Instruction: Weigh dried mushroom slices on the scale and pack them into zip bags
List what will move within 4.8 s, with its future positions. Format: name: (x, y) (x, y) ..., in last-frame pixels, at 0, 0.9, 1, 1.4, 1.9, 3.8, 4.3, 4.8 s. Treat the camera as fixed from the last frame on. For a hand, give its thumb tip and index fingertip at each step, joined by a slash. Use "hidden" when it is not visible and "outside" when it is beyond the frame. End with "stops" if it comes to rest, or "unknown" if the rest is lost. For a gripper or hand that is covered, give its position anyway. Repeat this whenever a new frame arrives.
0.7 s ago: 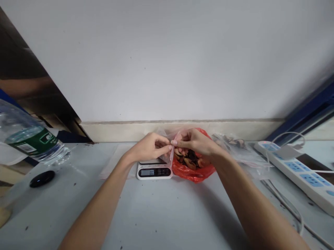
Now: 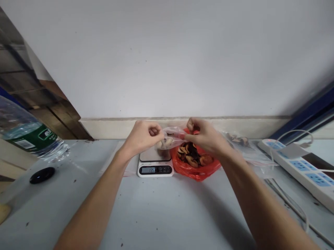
clear zip bag: (170, 139) (195, 125) (197, 131) (208, 130) (182, 117) (126, 159) (131, 162) (131, 162)
left hand: (163, 135)/(161, 140) (179, 119)/(172, 120) (185, 120)/(177, 121) (193, 120)/(191, 120) (165, 110)/(157, 111) (132, 165)/(138, 140) (167, 139)/(173, 135) (191, 151)/(196, 151)
right hand: (182, 136)/(190, 135) (220, 150)/(219, 156) (222, 147)/(230, 156) (208, 150)/(214, 146) (196, 130)/(198, 132) (144, 170)/(135, 164) (229, 131)/(228, 131) (237, 131)/(238, 130)

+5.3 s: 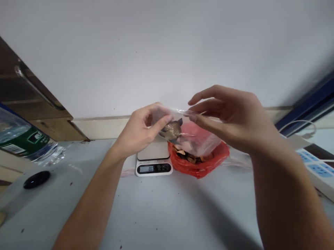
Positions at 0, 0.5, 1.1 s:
clear zip bag of mushroom slices: (185, 133) (157, 134) (159, 140)
left hand: (174, 115)/(173, 118) (146, 117)/(143, 107) (162, 144)/(160, 154)
right hand: (189, 118)/(189, 112) (167, 137)/(180, 142) (155, 140)/(170, 144)

